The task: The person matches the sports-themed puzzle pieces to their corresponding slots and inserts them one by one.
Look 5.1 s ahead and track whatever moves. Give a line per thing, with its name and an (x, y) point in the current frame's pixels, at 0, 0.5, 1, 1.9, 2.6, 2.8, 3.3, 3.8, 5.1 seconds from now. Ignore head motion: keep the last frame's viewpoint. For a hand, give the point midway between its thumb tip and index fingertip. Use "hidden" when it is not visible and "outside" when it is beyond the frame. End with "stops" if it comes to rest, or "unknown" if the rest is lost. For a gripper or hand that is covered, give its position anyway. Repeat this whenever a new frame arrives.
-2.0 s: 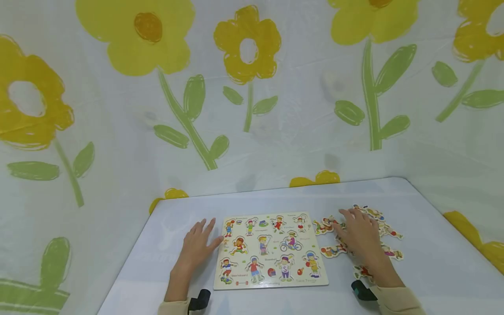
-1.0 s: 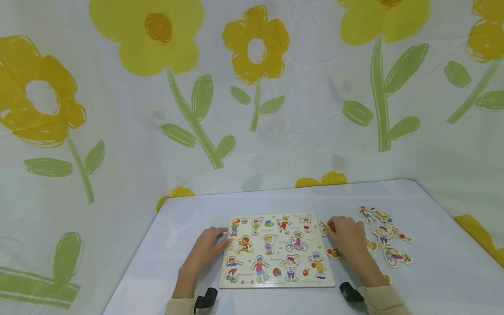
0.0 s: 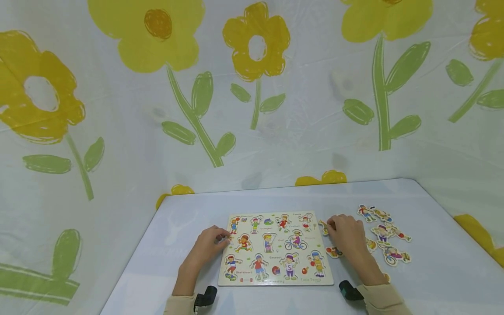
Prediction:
running child puzzle piece: (325, 227) (322, 228) (314, 229) (297, 233) (280, 236) (274, 237) (257, 242) (245, 243) (243, 244)
right hand: (328, 226) (323, 229) (317, 230) (297, 232) (279, 236) (275, 237) (255, 242) (243, 244) (239, 245)

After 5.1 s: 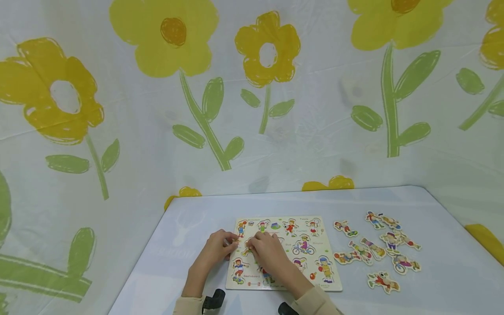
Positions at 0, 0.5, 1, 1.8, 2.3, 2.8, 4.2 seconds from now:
right hand: (247, 248) (263, 248) (311, 229) (342, 225) (341, 226) stops

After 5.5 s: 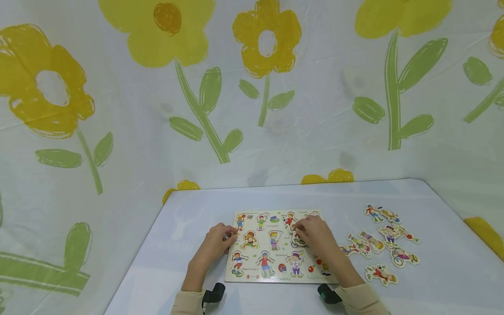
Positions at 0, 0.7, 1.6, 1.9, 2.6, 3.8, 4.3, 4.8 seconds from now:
skateboarding child puzzle piece: (298, 233) (276, 241) (260, 251) (253, 254) (239, 263) stops
right hand: (294, 232) (272, 239) (254, 248) (249, 249) (235, 260) (234, 262) (235, 264) (248, 265)

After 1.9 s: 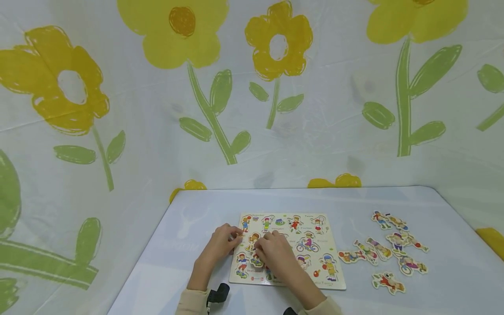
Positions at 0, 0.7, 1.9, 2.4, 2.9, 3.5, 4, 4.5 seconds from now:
skateboarding child puzzle piece: (257, 256) (243, 264) stops
right hand: (254, 251) (240, 261) (239, 263) (240, 265) (253, 267) (291, 256) (322, 252) (338, 254)

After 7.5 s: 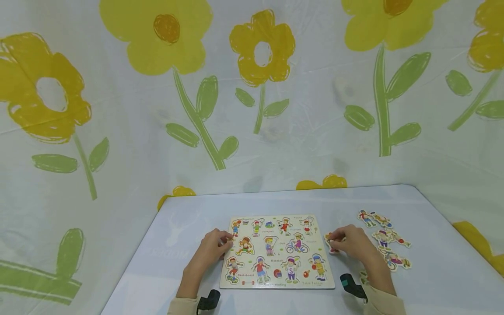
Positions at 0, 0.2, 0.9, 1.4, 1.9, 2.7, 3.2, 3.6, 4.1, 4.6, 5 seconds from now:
basketball child puzzle piece: (332, 242) (328, 240) (312, 236) (300, 235) (287, 232) (261, 231) (248, 229) (239, 228) stops
right hand: (330, 245) (326, 242) (309, 236) (299, 236) (284, 233) (257, 232) (245, 229) (239, 228) (236, 227) stops

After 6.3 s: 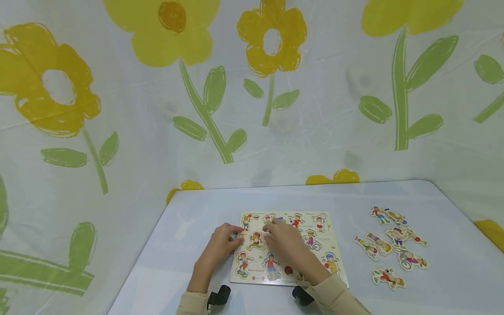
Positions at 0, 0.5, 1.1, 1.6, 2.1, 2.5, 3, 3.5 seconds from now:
right hand: (262, 236) (282, 235) (300, 234) (318, 237) (337, 238) (352, 239) (360, 242) (363, 246)

